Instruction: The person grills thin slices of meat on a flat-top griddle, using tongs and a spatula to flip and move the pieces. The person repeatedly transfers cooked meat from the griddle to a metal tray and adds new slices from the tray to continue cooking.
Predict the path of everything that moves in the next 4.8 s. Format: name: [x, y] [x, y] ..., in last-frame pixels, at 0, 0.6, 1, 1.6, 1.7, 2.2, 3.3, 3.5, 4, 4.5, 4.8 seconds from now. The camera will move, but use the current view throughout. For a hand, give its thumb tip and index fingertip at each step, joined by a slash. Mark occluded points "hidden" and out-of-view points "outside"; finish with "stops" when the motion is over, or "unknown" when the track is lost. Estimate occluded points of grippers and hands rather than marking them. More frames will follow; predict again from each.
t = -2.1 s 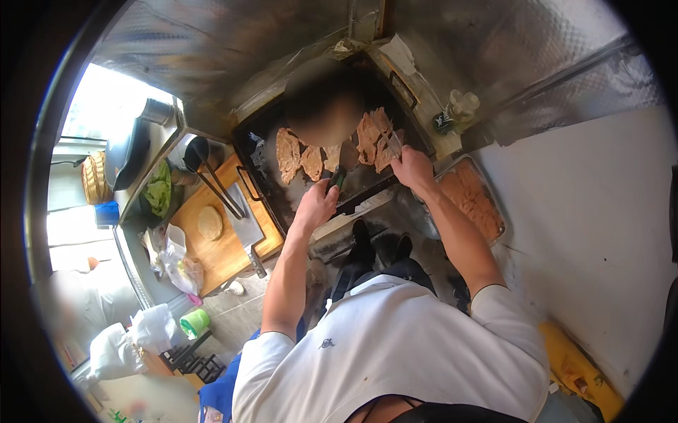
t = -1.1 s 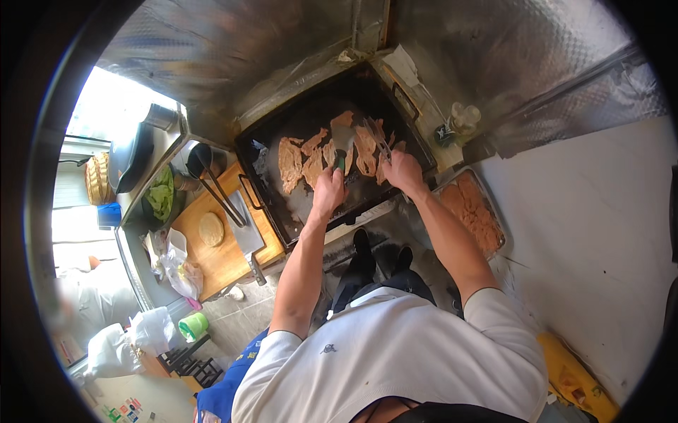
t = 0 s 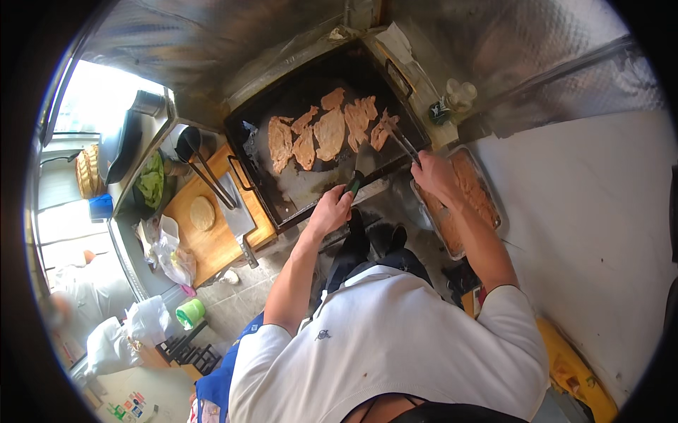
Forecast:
green-handled metal spatula: [358, 177] [354, 168] [357, 174] [354, 167] [355, 167] [347, 156] [283, 153] [281, 155] [287, 148] [326, 165] [329, 167]
metal tongs: [408, 147] [413, 174] [410, 168] [408, 149] [405, 154] [395, 141] [326, 137] [318, 139] [342, 134] [389, 176] [392, 176]
left hand: [351, 193]/[351, 195] [348, 185]/[348, 187] [349, 188]/[351, 194] [348, 187]/[343, 181] [351, 188]/[347, 185] [348, 174]/[342, 169] [281, 173]/[282, 170] [278, 169]/[275, 167] [287, 156]/[291, 160] [320, 173]/[321, 173] [324, 176]/[326, 176]
right hand: [416, 166]/[424, 164] [417, 186]/[423, 189] [414, 183]/[422, 185] [413, 171]/[420, 171] [414, 174]/[421, 174] [404, 161]/[411, 161] [334, 148]/[339, 146] [328, 150]/[334, 148] [349, 147]/[357, 144] [386, 183]/[394, 178] [392, 190]/[400, 190]

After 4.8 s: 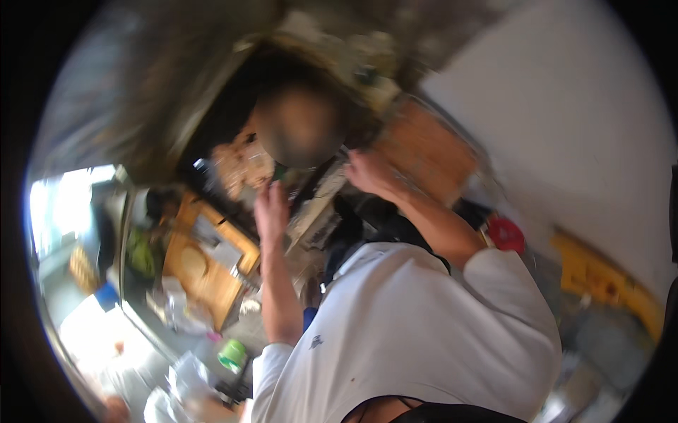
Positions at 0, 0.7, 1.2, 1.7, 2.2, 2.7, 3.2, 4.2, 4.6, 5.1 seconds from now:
green-handled metal spatula: [280, 171] [428, 207] [432, 201] [430, 182] [263, 155] [265, 142] [276, 140] [421, 174] [428, 182] [428, 192]
metal tongs: [345, 153] [465, 171] [480, 178] [489, 177] [346, 127] [296, 97] [330, 110] [489, 189] [474, 185] [486, 185]
left hand: [278, 181]/[282, 180] [420, 210]/[417, 218] [425, 207]/[422, 213] [423, 192]/[422, 195] [270, 171]/[277, 171] [259, 160]/[266, 165] [270, 162]/[281, 170] [413, 184]/[411, 190] [423, 190]/[420, 198] [422, 200]/[417, 208]
right hand: [350, 167]/[358, 164] [467, 186]/[471, 187] [477, 189]/[478, 195] [487, 190]/[486, 194] [364, 141]/[370, 143] [301, 109]/[310, 107] [344, 131]/[353, 128] [486, 198]/[483, 204] [472, 190]/[472, 199] [483, 191]/[483, 200]

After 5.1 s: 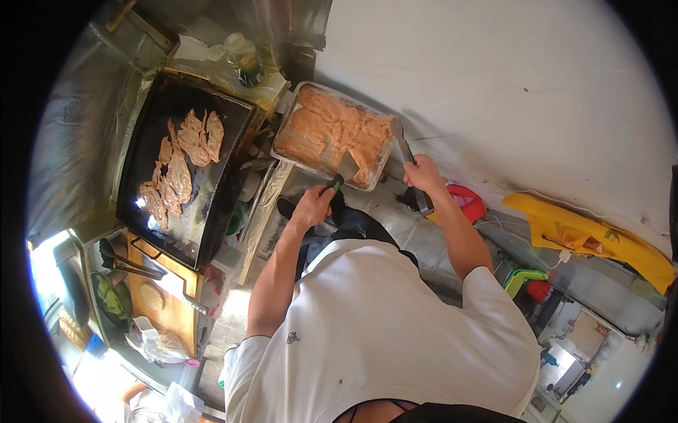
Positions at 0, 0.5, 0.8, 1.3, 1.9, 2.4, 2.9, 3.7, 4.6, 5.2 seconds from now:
green-handled metal spatula: [339, 180] [340, 187] [341, 186] [324, 172] [189, 191] [155, 182] [157, 170] [168, 161] [174, 167] [181, 173]
metal tongs: [408, 157] [395, 140] [408, 149] [397, 148] [212, 120] [200, 125] [219, 137] [201, 123] [203, 130] [229, 123]
left hand: [332, 189]/[332, 198] [332, 197]/[327, 198] [334, 198]/[328, 199] [317, 187]/[319, 193] [191, 203]/[194, 207] [161, 190]/[152, 181] [157, 183]/[153, 166] [170, 175]/[180, 177] [170, 182]/[180, 182] [178, 191]/[189, 186]
right hand: [405, 164]/[409, 173] [404, 159]/[408, 161] [408, 158]/[410, 164] [398, 155]/[402, 162] [227, 127]/[235, 125] [216, 129]/[219, 124] [227, 143]/[234, 131] [216, 133]/[224, 126] [216, 139]/[223, 133] [244, 137]/[253, 129]

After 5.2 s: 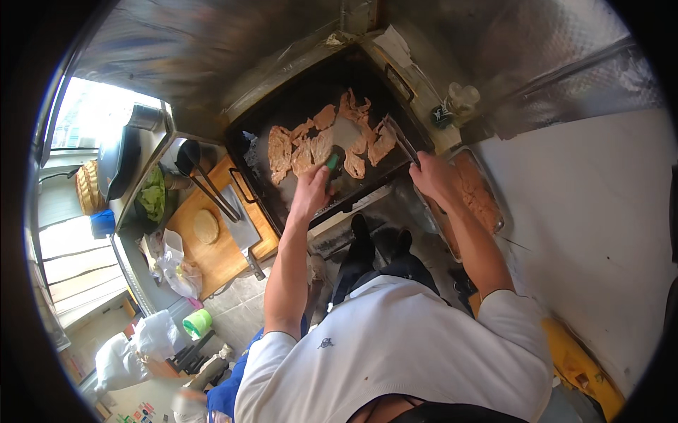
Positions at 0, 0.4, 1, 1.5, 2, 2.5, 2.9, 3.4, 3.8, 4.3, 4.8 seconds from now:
green-handled metal spatula: [337, 152] [333, 156] [327, 169] [353, 149] [342, 151] [344, 163] [268, 229] [271, 97] [292, 124] [267, 192] [260, 201]
metal tongs: [405, 144] [406, 148] [379, 170] [405, 145] [410, 159] [404, 154] [429, 164] [447, 199] [435, 195] [319, 151] [298, 141]
left hand: [325, 166]/[334, 168] [327, 172]/[334, 172] [323, 187]/[324, 183] [349, 163]/[352, 166] [337, 169]/[337, 169] [340, 178]/[343, 183] [264, 249]/[263, 236] [264, 107]/[272, 101] [288, 131]/[286, 122] [268, 198]/[271, 203] [263, 210]/[263, 212]
right hand: [412, 165]/[421, 163] [414, 167]/[421, 162] [389, 185]/[397, 182] [412, 160]/[419, 159] [422, 175]/[430, 171] [415, 172]/[423, 170] [428, 178]/[429, 175] [455, 219]/[448, 205] [439, 210]/[430, 209] [336, 164]/[341, 159] [316, 156]/[321, 153]

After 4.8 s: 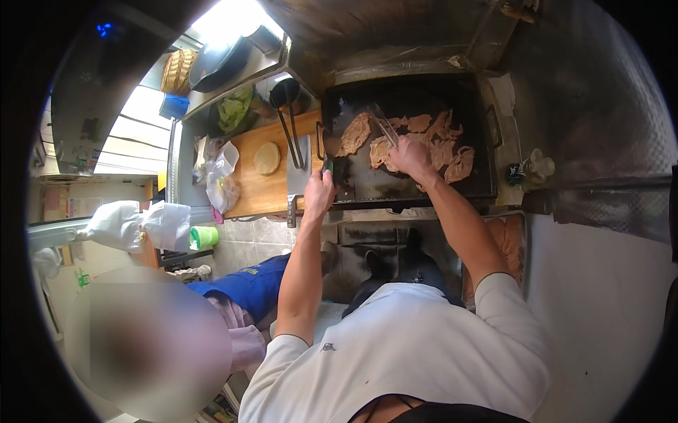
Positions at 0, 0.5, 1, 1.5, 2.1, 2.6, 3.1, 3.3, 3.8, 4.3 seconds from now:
green-handled metal spatula: [328, 162] [326, 173] [335, 168] [341, 170] [351, 181] [349, 174] [339, 176] [333, 170] [349, 172] [373, 177]
metal tongs: [388, 130] [379, 140] [384, 178] [400, 129] [404, 168] [405, 159] [403, 178] [396, 163] [412, 180] [423, 202]
small tapered meat slice: [378, 151] [378, 151] [378, 151] [378, 151] [375, 154] [371, 161] [364, 165] [371, 148] [366, 153] [372, 155]
left hand: [327, 171]/[325, 173] [323, 185]/[321, 183] [332, 175]/[335, 177] [338, 180]/[341, 182] [346, 190]/[348, 193] [344, 186]/[348, 187] [336, 188]/[340, 189] [330, 181]/[334, 182] [344, 182]/[347, 181] [366, 187]/[369, 187]
right hand: [396, 151]/[400, 151] [391, 155]/[396, 156] [399, 192]/[407, 188] [405, 144]/[412, 150] [419, 185]/[426, 182] [416, 179]/[423, 179] [408, 192]/[413, 197] [410, 184]/[418, 186] [421, 203]/[430, 200] [423, 214]/[421, 221]

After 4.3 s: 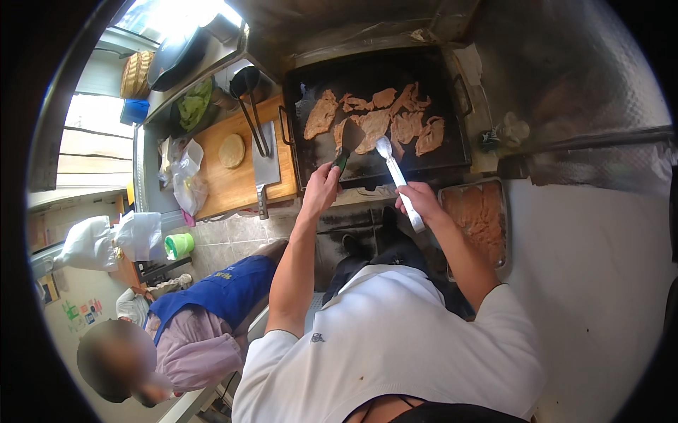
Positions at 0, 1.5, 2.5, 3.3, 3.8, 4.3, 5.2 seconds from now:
green-handled metal spatula: [343, 155] [324, 145] [318, 144] [324, 147] [324, 144] [320, 142] [321, 139]
metal tongs: [397, 177] [388, 137] [384, 121] [384, 128] [388, 136] [368, 132] [375, 130]
left hand: [337, 167]/[340, 167] [321, 158]/[322, 156] [313, 156]/[316, 158] [318, 157]/[322, 157] [321, 151]/[324, 153] [316, 150]/[321, 151] [313, 150]/[321, 151]
right hand: [399, 189]/[397, 197] [398, 160]/[407, 159] [404, 139]/[410, 138] [399, 147]/[405, 145] [401, 149]/[407, 147] [383, 144]/[389, 140] [394, 145]/[400, 143]

